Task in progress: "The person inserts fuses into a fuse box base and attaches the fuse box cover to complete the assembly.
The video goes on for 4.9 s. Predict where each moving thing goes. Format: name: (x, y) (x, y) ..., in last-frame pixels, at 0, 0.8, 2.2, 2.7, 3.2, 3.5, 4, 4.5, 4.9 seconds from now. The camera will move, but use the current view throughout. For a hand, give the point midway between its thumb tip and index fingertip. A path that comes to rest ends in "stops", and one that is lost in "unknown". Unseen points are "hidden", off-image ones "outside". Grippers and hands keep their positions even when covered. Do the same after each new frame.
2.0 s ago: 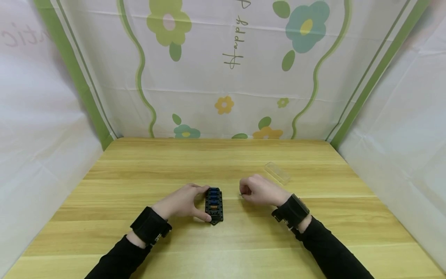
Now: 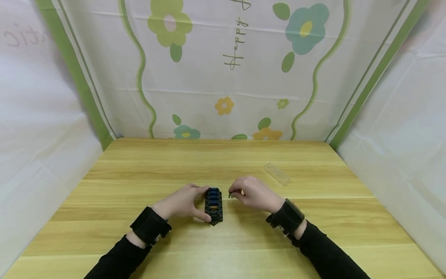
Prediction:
small green blade fuse: (231, 195) (217, 207) (213, 211) (213, 211) hidden hidden hidden hidden hidden
right hand: (230, 197) (218, 209) (213, 215) (214, 217) (217, 213) (214, 214) (212, 216) stops

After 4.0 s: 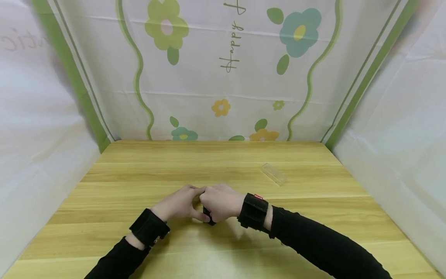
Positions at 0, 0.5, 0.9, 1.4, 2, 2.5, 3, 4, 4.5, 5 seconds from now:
right hand: (209, 216) (208, 218) (209, 217) (217, 214) (215, 212) (213, 211) (212, 212) (217, 210) (211, 215) (215, 208)

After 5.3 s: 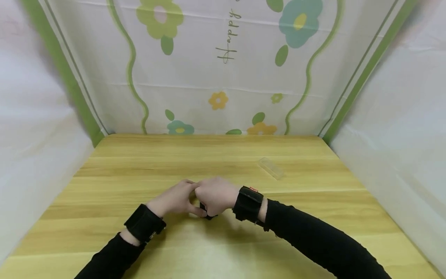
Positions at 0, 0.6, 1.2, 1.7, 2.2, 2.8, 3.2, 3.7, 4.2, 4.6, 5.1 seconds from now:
right hand: (207, 209) (215, 201) (239, 176) (264, 164) (277, 164) (275, 167) (271, 167) stops

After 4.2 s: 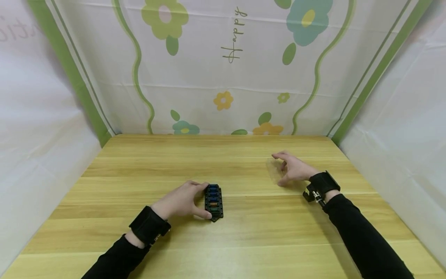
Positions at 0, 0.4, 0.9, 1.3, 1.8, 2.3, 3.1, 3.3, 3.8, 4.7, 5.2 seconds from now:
clear plastic fuse box cover: (275, 170) (274, 170) (275, 170) (273, 169) (272, 168) (268, 167) (256, 174) (251, 175) (244, 180) (235, 185) (225, 188)
right hand: (276, 171) (275, 171) (274, 170) (275, 168) (272, 167) (268, 167) (255, 174) (250, 176) (244, 180) (234, 186) (229, 188)

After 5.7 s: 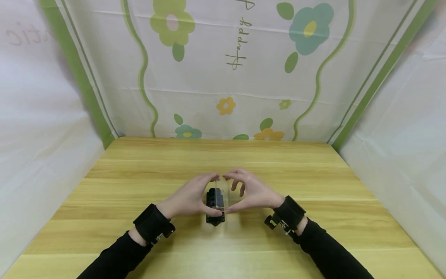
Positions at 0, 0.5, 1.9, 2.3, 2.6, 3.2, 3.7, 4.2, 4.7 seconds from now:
clear plastic fuse box cover: (222, 195) (216, 199) (216, 202) stops
left hand: (220, 196) (215, 199) (214, 203) stops
right hand: (225, 195) (218, 199) (217, 203) (217, 203) (217, 203) (217, 202) (217, 203) (217, 203) (215, 206)

